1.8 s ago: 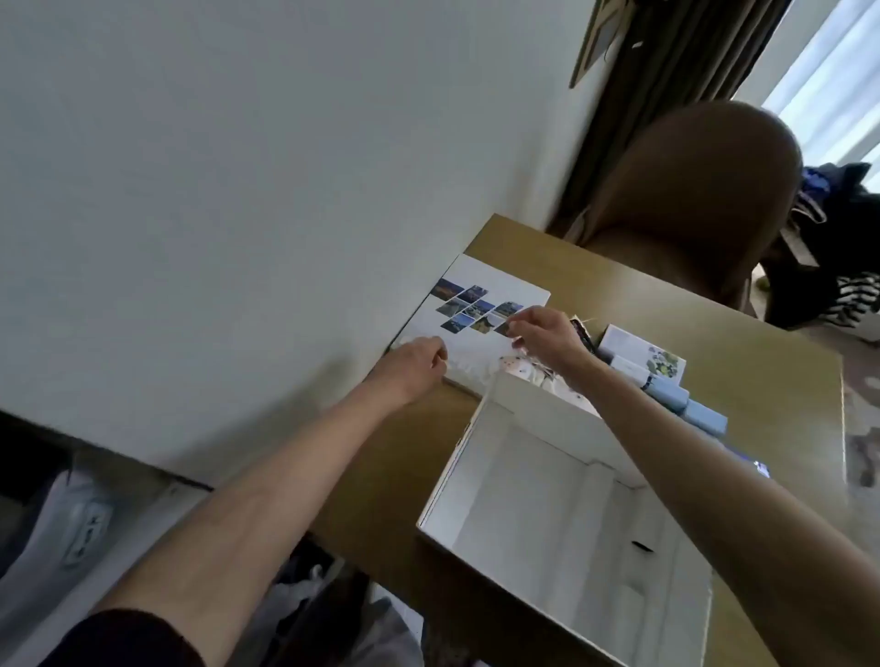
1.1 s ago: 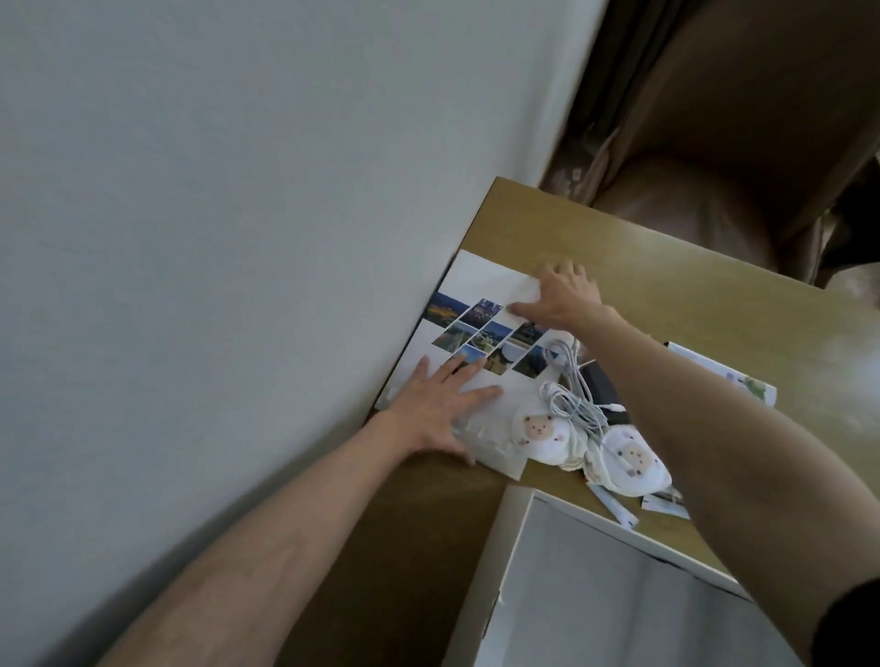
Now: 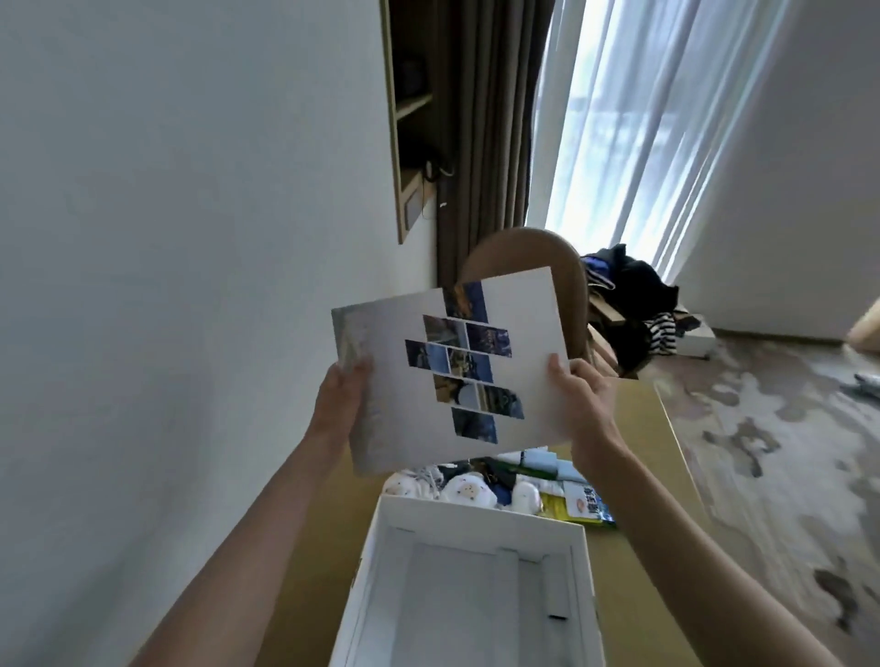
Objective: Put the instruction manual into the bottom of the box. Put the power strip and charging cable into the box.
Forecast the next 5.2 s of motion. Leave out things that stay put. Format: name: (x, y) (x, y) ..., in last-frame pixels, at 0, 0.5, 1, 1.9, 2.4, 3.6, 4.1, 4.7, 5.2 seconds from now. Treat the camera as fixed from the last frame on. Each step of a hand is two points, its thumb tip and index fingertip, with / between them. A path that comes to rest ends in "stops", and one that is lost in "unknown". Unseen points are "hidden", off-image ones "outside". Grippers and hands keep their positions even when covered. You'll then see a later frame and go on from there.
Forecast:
white manual with photo collage cover: (454, 371) (498, 571) (486, 576) (474, 622) (468, 638) stops
white face mask with cartoon print: (404, 487) (404, 487) (404, 487) (404, 487) (404, 487) (404, 487) (404, 487) (414, 500) (415, 502)
small white oval case: (525, 498) (525, 498) (525, 498) (525, 498) (525, 498) (525, 498) (525, 498) (518, 498) (513, 466)
left hand: (373, 349)/(383, 360) (396, 478)/(380, 472) (381, 472)/(388, 470) (399, 510)/(399, 514) (411, 537)/(408, 523) (420, 553)/(425, 542) (400, 478)/(399, 466) (419, 503)/(394, 475) (406, 478)/(412, 491)
right hand: (550, 357)/(549, 379) (599, 480)/(600, 490) (595, 486)/(588, 471) (574, 552)/(560, 548) (561, 589)/(557, 580) (501, 514)/(496, 503) (528, 505)/(528, 488) (504, 514)/(516, 486) (498, 477)/(504, 454)

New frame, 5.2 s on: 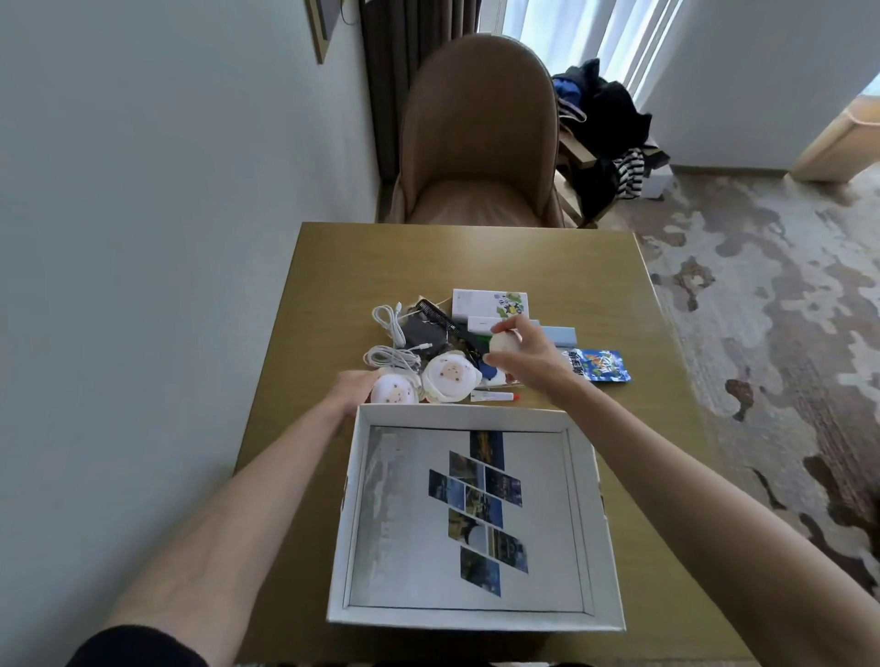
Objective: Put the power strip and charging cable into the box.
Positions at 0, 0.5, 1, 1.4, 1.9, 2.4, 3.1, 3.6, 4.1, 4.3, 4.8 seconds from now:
white face mask with cartoon print: (395, 391) (349, 359) (403, 465) (418, 470) (394, 438) (401, 459) (401, 459) (401, 459) hidden hidden hidden
white face mask with cartoon print: (451, 377) (451, 377) (451, 377) (451, 377) (451, 377) (451, 377) (443, 382) (449, 344) (396, 451) stops
small white oval case: (503, 345) (480, 387) (511, 467) (509, 467) hidden hidden (544, 451) stops
coiled white cable: (392, 359) (392, 359) (392, 359) (392, 359) (392, 359) (392, 359) (406, 367) (405, 354) (359, 338) (355, 355) (427, 459)
left hand: (381, 369)/(389, 381) (348, 363)/(329, 340) (397, 472)/(408, 435) (410, 454)/(440, 439) (410, 478)/(429, 453) (427, 408)/(433, 409) (387, 367)/(402, 347) (395, 343)/(400, 342) (353, 356)/(341, 335) (345, 381)/(335, 350) (418, 484)/(423, 451)
right hand: (487, 358)/(491, 332) (467, 418)/(464, 368) (500, 490)/(495, 450) (503, 491)/(493, 451) (538, 470)/(517, 447) (508, 417)/(501, 408) (450, 397)/(434, 353) (447, 351)/(454, 337) (389, 445)/(393, 424) (383, 444)/(395, 431) (469, 450)/(462, 442)

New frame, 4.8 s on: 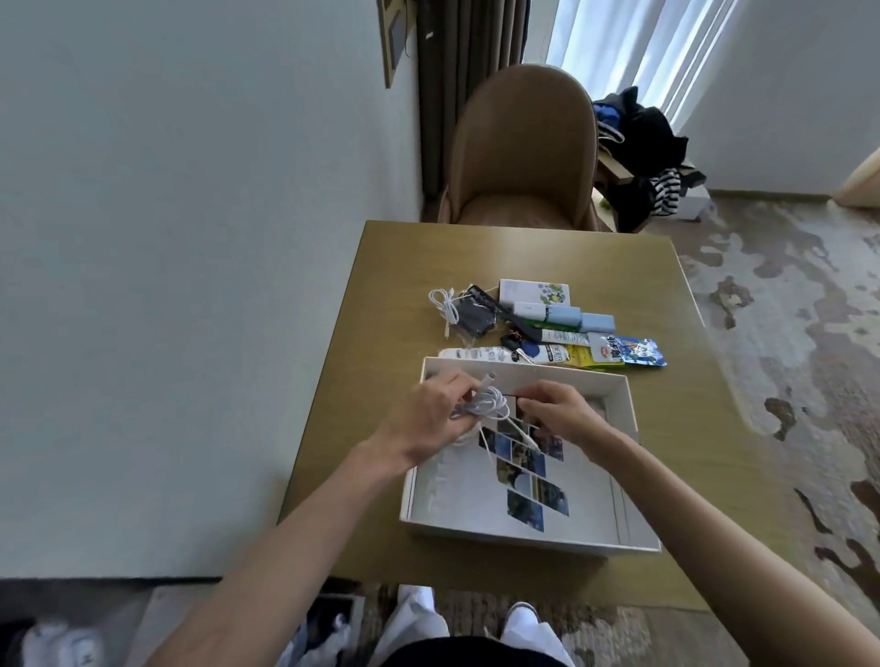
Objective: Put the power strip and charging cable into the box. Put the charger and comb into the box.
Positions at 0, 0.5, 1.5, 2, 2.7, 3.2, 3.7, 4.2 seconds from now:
coiled white cable: (484, 403) (460, 482) (468, 498) (466, 508) stops
coiled white cable: (444, 305) (444, 305) (444, 305) (444, 305) (444, 305) (447, 318) (460, 285) (504, 363)
bunch of keys with fobs: (520, 345) (520, 345) (520, 345) (520, 345) (512, 343) (504, 348) (507, 308) (553, 328)
left hand: (479, 417)/(484, 390) (465, 502)/(485, 458) (461, 459)/(452, 442) (443, 423)/(447, 423) (443, 317)/(452, 312) (435, 313)/(451, 303) (454, 285)/(450, 277) (512, 380)/(506, 359)
right hand: (520, 402)/(513, 396) (553, 438)/(543, 434) (482, 499)/(484, 497) (483, 460)/(483, 465) (522, 342)/(517, 344) (521, 346)/(509, 339) (533, 311)/(530, 304) (575, 330)/(574, 326)

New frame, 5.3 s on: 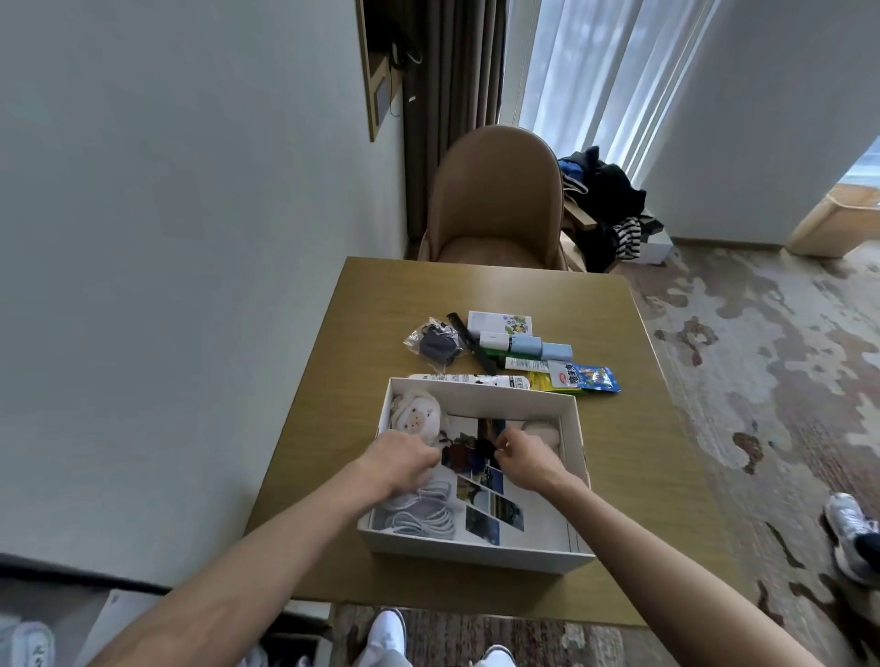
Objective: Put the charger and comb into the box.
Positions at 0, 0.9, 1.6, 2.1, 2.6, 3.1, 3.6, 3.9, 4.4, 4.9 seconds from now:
black comb: (472, 342) (472, 342) (480, 321) (514, 332) (474, 360) (473, 416) (501, 417) (493, 412) stops
black charger in clear bag: (437, 344) (437, 344) (443, 339) (444, 344) (431, 320) (414, 360) (469, 419) (509, 457) (509, 502) (522, 517)
left hand: (431, 463)/(426, 460) (412, 346)/(416, 348) (453, 349)/(428, 321) (452, 361)/(427, 321) (446, 337)/(422, 300) (431, 379)/(404, 335) (483, 439)/(457, 393) (527, 484)/(518, 422) (489, 466)/(497, 443) (480, 471)/(486, 456)
right hand: (499, 449)/(498, 446) (490, 366)/(489, 375) (490, 346)/(491, 350) (519, 360)/(515, 365) (486, 396)/(484, 401) (516, 420)/(511, 422) (512, 409)/(513, 416) (515, 447)/(522, 442) (535, 476)/(518, 464) (531, 487)/(503, 478)

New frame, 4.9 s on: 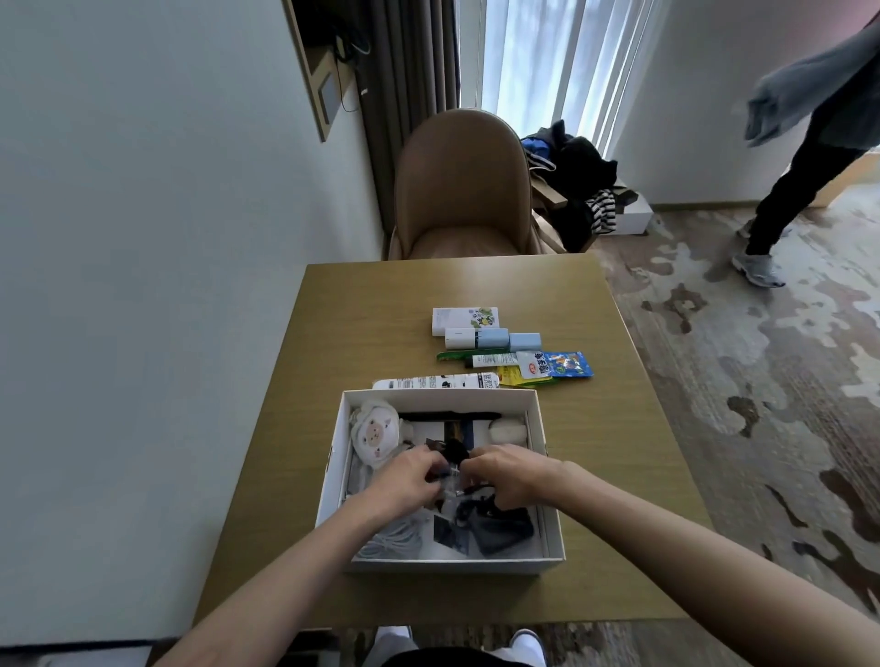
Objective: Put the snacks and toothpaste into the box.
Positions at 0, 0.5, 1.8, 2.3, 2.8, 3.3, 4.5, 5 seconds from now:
blue and white snack packet: (554, 364) (554, 364) (546, 364) (489, 335) (484, 512) (483, 529) stops
large white toothpaste tube: (437, 382) (437, 382) (451, 380) (433, 333) (431, 401) (432, 443) (439, 470) (439, 470)
left hand: (443, 478)/(449, 461) (434, 430)/(442, 423) (443, 386)/(443, 374) (426, 353)/(423, 328) (421, 422)/(419, 389) (428, 452)/(432, 419) (433, 375)/(444, 373) (478, 358)/(485, 359)
right hand: (496, 490)/(467, 482) (486, 393)/(478, 389) (552, 373)/(558, 352) (479, 352)/(496, 327) (481, 542)/(472, 495) (495, 521)/(489, 510) (536, 369)/(530, 371) (521, 386)/(527, 364)

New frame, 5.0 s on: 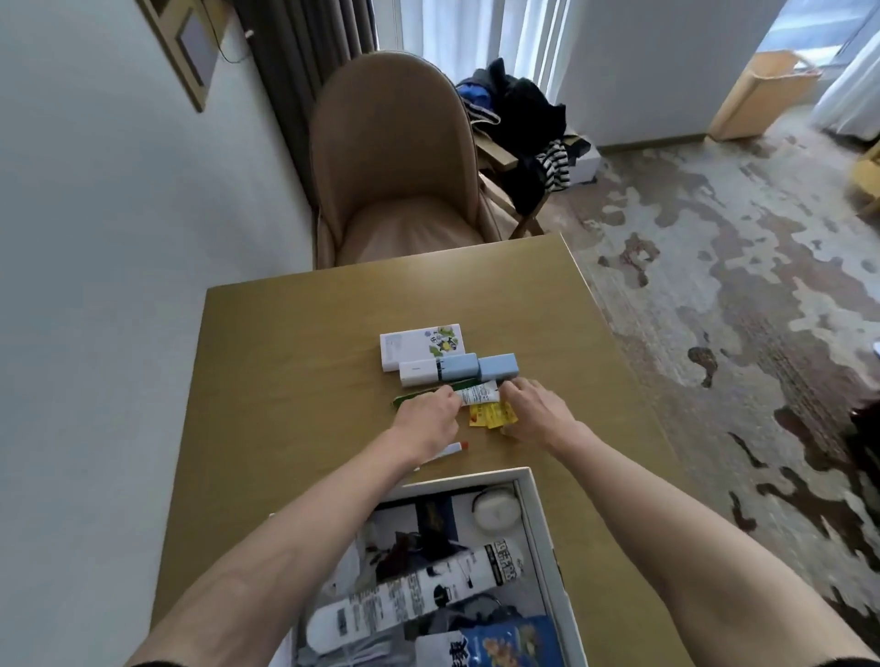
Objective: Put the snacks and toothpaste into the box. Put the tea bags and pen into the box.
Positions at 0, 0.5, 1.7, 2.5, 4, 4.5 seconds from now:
small white tube with black cap: (476, 395) (475, 400) (372, 523) (408, 562) (472, 594) (472, 594)
yellow tea bag: (500, 413) (530, 393) (429, 535) (433, 530) stops
green tea bag: (532, 429) (532, 429) (532, 429) (532, 429) (522, 425) (564, 432)
left hand: (447, 408)/(455, 403) (460, 402)/(462, 395) (369, 568)/(364, 534) (388, 605)/(392, 571) (476, 411)/(480, 396) (483, 443)/(470, 390)
right hand: (502, 428)/(505, 397) (519, 416)/(538, 386) (439, 525)/(428, 508) (458, 510)/(461, 514) (526, 435)/(532, 412) (575, 436)/(575, 434)

